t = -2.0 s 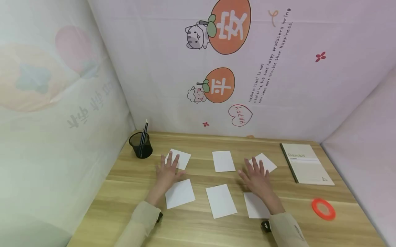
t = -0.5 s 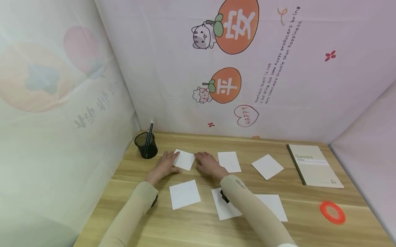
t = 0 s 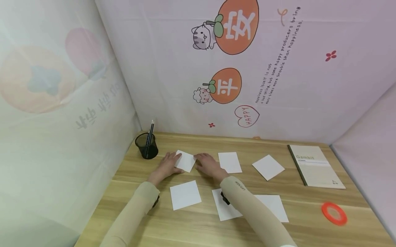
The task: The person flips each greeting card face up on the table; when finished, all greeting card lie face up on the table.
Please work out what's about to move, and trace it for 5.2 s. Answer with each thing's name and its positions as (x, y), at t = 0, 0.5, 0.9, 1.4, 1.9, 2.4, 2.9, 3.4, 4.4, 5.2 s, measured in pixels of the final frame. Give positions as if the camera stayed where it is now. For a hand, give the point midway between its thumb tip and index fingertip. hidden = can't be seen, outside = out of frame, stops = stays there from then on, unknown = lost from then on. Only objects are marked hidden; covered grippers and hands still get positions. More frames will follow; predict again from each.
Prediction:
peach greeting card with calligraphy: (185, 161) (186, 162) (187, 162) (186, 162) (186, 160) (186, 157) (186, 155) (186, 155) (189, 150) (186, 153)
left hand: (186, 162) (187, 163) (187, 164) (187, 166) (183, 163) (180, 159) (180, 157) (180, 154) (182, 154) (182, 158)
right hand: (199, 161) (200, 161) (201, 161) (200, 161) (201, 161) (201, 156) (201, 155) (203, 155) (205, 153) (202, 155)

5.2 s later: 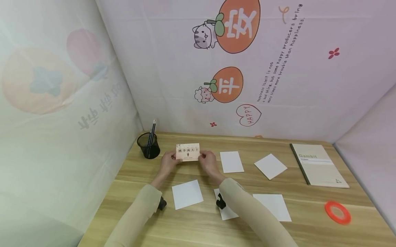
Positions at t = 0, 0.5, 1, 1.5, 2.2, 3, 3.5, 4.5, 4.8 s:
left hand: (184, 157) (182, 159) (181, 159) (190, 157) (209, 161) (230, 164) (232, 167) (229, 169) (226, 169)
right hand: (203, 155) (204, 157) (201, 159) (207, 156) (233, 151) (237, 152) (237, 153) (241, 155) (241, 155)

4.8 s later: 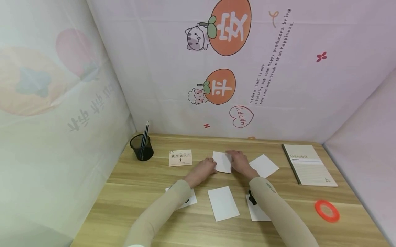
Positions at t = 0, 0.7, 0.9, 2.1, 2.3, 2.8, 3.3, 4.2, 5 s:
left hand: (220, 170) (214, 166) (212, 165) (212, 158) (212, 156) (213, 156) (218, 163) (217, 165) (216, 161)
right hand: (234, 155) (236, 155) (238, 156) (237, 151) (237, 151) (239, 151) (242, 151) (237, 153) (235, 156)

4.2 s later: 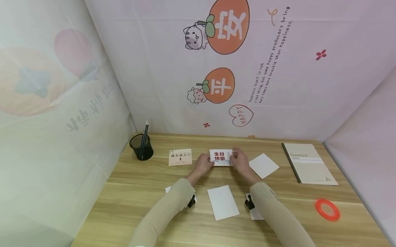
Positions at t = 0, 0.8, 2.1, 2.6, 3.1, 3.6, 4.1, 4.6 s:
left hand: (216, 164) (216, 160) (253, 168) (260, 170) stops
right hand: (236, 152) (235, 155) (275, 161) (273, 162) (272, 164) (275, 164) (277, 164) (277, 169)

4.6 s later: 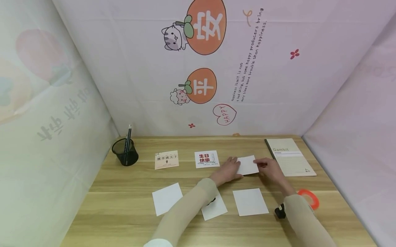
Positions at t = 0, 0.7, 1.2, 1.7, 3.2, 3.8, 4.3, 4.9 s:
dark floral greeting card: (247, 165) (251, 160) (248, 158) (247, 156) (247, 154) (244, 154) (245, 157) (244, 158)
left hand: (245, 170) (244, 162) (242, 156) (240, 151) (241, 160) stops
right hand: (261, 165) (266, 160) (264, 159) (264, 157) (263, 155) (261, 155) (260, 156) (260, 158)

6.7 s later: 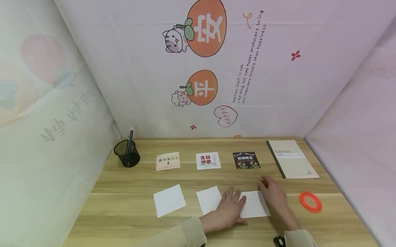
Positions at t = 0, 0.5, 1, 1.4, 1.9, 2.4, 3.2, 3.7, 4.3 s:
greeting card with red and blue design: (254, 204) (253, 204) (254, 204) (254, 203) (255, 202) (255, 201) (258, 193) (254, 189) (249, 186)
left hand: (250, 210) (251, 209) (251, 208) (251, 210) (250, 210) (249, 209) (249, 195) (247, 188) (242, 177)
right hand: (265, 180) (266, 186) (264, 189) (263, 191) (267, 197) (267, 200) (270, 194) (271, 191) (267, 189)

